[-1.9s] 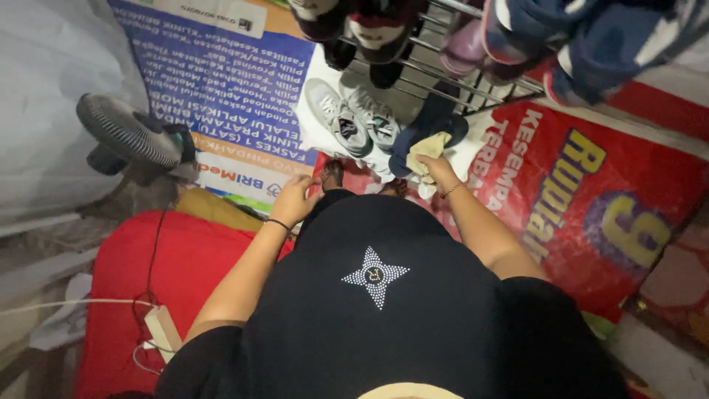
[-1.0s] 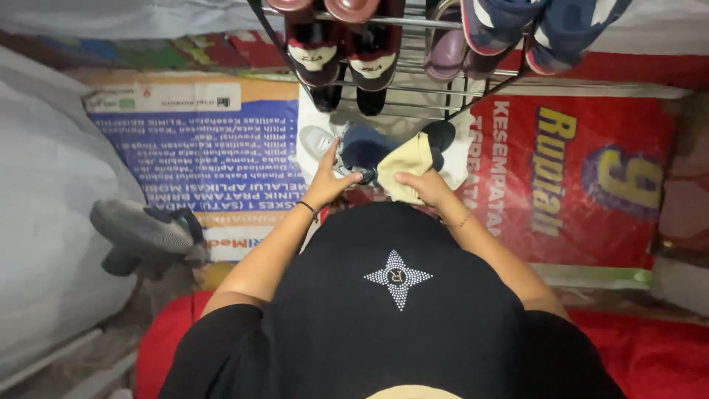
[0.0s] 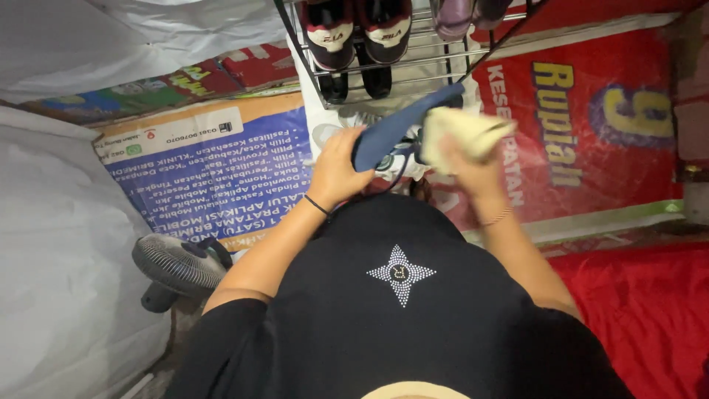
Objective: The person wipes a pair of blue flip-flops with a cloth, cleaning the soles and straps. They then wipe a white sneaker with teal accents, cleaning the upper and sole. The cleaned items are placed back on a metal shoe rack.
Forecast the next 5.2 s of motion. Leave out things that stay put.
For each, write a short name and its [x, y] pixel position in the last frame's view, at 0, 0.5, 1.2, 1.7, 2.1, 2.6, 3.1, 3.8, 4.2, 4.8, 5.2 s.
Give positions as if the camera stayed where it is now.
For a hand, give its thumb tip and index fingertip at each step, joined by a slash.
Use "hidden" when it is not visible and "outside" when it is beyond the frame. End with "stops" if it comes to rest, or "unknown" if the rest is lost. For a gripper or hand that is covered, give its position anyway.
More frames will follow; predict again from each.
navy blue wedge sandal: [404, 130] [403, 139] [399, 124] [412, 130] [442, 106] [472, 96] [464, 116] [480, 113] [481, 119] [483, 121] [472, 114]
pale yellow cloth: [460, 135] [501, 104] [409, 158] [482, 144] [502, 133] [601, 77] [546, 79] [548, 91] [517, 119] [521, 88] [553, 72]
left hand: [371, 171]/[365, 128] [365, 183]/[355, 144] [360, 173]/[342, 133] [363, 167]/[350, 130] [380, 145]/[384, 118] [422, 142]/[411, 104] [438, 157]/[421, 117] [451, 158]/[438, 118] [457, 163]/[445, 126] [460, 162]/[444, 126] [447, 156]/[428, 121]
right hand: [436, 143]/[471, 121] [493, 99]/[510, 72] [408, 152]/[402, 133] [464, 126]/[464, 108] [521, 98]/[520, 87] [583, 69]/[607, 54] [563, 59]/[566, 45] [555, 65]/[565, 55] [502, 101]/[512, 92] [539, 74]/[560, 57] [549, 69]/[567, 41]

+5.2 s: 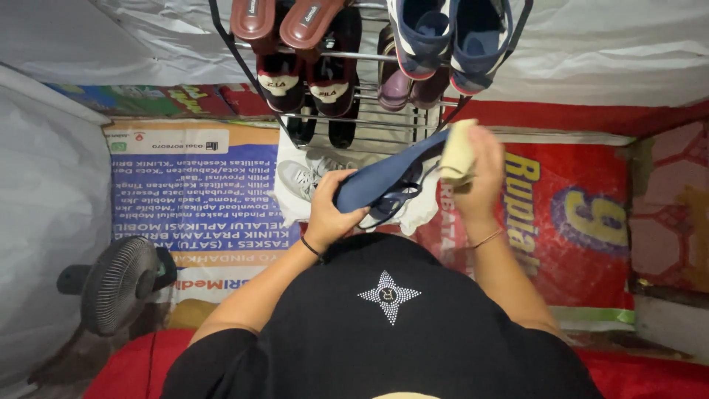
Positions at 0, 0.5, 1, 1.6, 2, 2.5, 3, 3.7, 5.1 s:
navy blue wedge sandal: [394, 175] [397, 173] [400, 172] [399, 175] [394, 170] [404, 176] [395, 169] [401, 156] [331, 130]
pale yellow cloth: [458, 153] [424, 171] [447, 177] [522, 160] [508, 166] [436, 188] [507, 138] [443, 179] [322, 216]
left hand: [368, 208]/[354, 172] [366, 205]/[354, 171] [362, 203]/[352, 169] [338, 208]/[340, 170] [342, 209]/[339, 169] [371, 214]/[359, 172] [354, 208]/[342, 170] [351, 192]/[346, 155] [279, 177]/[273, 136]
right hand: [455, 150]/[467, 130] [428, 162]/[426, 157] [447, 158]/[445, 153] [495, 147]/[524, 145] [483, 155]/[503, 150] [431, 175]/[433, 163] [504, 118]/[507, 126] [421, 179]/[434, 160] [333, 193]/[325, 188]

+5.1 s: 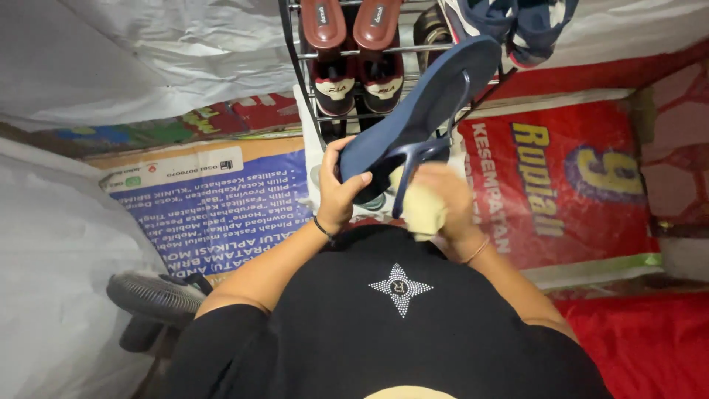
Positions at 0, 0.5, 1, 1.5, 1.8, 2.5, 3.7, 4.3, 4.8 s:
navy blue wedge sandal: [415, 122] [403, 133] [422, 144] [461, 145] [463, 150] [440, 125] [475, 89] [464, 93] [435, 116]
pale yellow cloth: [421, 205] [511, 169] [532, 129] [546, 122] [543, 141] [512, 145] [482, 164] [437, 201] [491, 127]
left hand: [371, 175]/[353, 137] [346, 178]/[341, 139] [372, 189]/[362, 148] [429, 186]/[413, 147] [428, 190]/[414, 150] [380, 180]/[372, 137] [427, 148]/[406, 118] [409, 156]/[392, 125] [363, 154]/[387, 149]
right hand: [432, 182]/[416, 179] [485, 155]/[493, 141] [542, 133]/[535, 116] [535, 107]/[539, 103] [547, 116]/[537, 120] [502, 123]/[508, 122] [480, 147]/[475, 137] [433, 200]/[431, 194] [502, 121]/[496, 105]

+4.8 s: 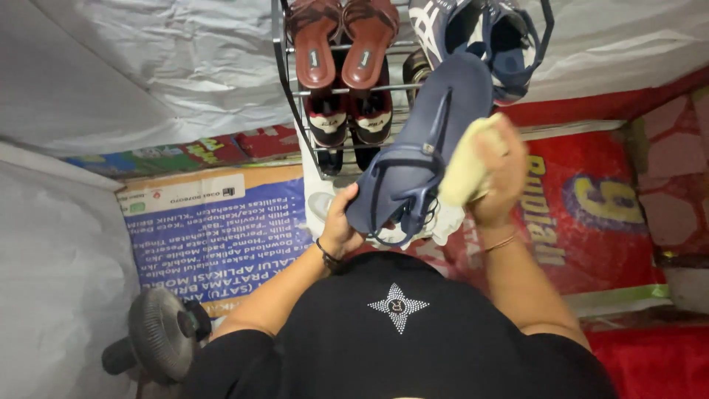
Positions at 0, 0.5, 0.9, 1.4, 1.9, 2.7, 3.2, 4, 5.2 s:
navy blue wedge sandal: [421, 150] [410, 152] [405, 149] [408, 159] [411, 146] [427, 160] [453, 183] [428, 196] [422, 187]
pale yellow cloth: [470, 162] [474, 172] [409, 235] [470, 169] [458, 199] [501, 171] [566, 97] [486, 171] [480, 175]
left hand: [354, 185]/[377, 181] [345, 183]/[365, 188] [341, 181]/[362, 186] [347, 182]/[368, 189] [353, 174]/[381, 185] [361, 176]/[378, 182] [383, 188]/[405, 192] [449, 218]/[437, 176] [389, 198]/[383, 180]
right hand: [479, 156]/[474, 142] [472, 174]/[474, 158] [417, 241]/[400, 228] [464, 175]/[465, 157] [462, 211]/[452, 190] [493, 174]/[487, 165] [534, 108]/[509, 90] [443, 172]/[454, 151] [464, 172]/[474, 158]

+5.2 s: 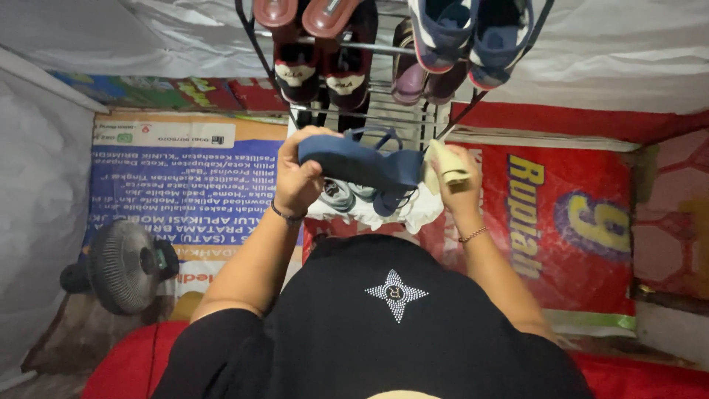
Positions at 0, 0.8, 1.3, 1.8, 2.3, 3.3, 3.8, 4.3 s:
navy blue wedge sandal: [361, 161] [365, 176] [353, 147] [363, 166] [353, 142] [347, 176] [339, 185] [326, 183]
pale yellow cloth: [445, 165] [429, 165] [416, 195] [404, 193] [448, 179] [458, 173] [417, 186] [407, 206]
left hand: [321, 166]/[322, 146] [334, 154]/[345, 133] [329, 124]/[323, 99] [356, 133]/[358, 115] [315, 116]/[318, 94] [307, 138]/[306, 123] [282, 141]/[297, 134] [254, 148]/[271, 142]
right hand: [429, 159]/[443, 146] [410, 173]/[410, 162] [410, 199]/[402, 177] [396, 178]/[388, 171] [440, 164]/[436, 150] [411, 173]/[407, 157] [411, 172]/[403, 161] [400, 201]/[388, 194]

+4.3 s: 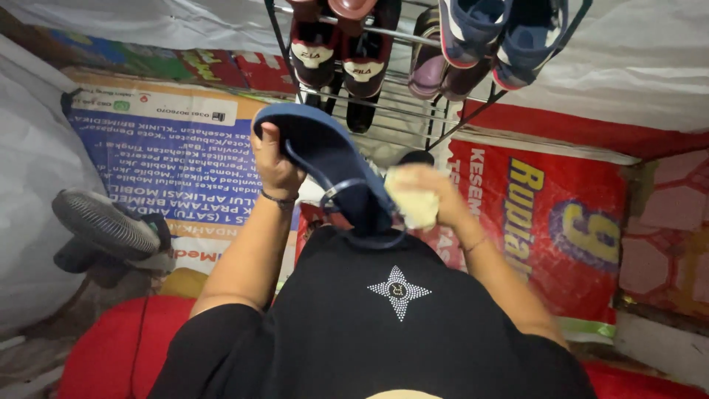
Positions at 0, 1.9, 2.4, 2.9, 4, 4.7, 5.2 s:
navy blue wedge sandal: [332, 168] [409, 119] [389, 102] [381, 116] [375, 158] [379, 151] [348, 136]
pale yellow cloth: [411, 199] [440, 176] [361, 191] [434, 189] [456, 115] [458, 152] [363, 163]
left hand: [262, 125]/[279, 121] [357, 156]/[359, 139] [331, 138]/[340, 123] [323, 141]/[334, 124] [322, 165]/[338, 155] [338, 164]/[351, 155] [338, 178]/[339, 120]
right hand: [404, 194]/[393, 185] [437, 182]/[432, 165] [369, 197]/[359, 180] [430, 173]/[445, 165] [429, 128]/[432, 124] [397, 168]/[426, 141] [328, 175]/[369, 139]

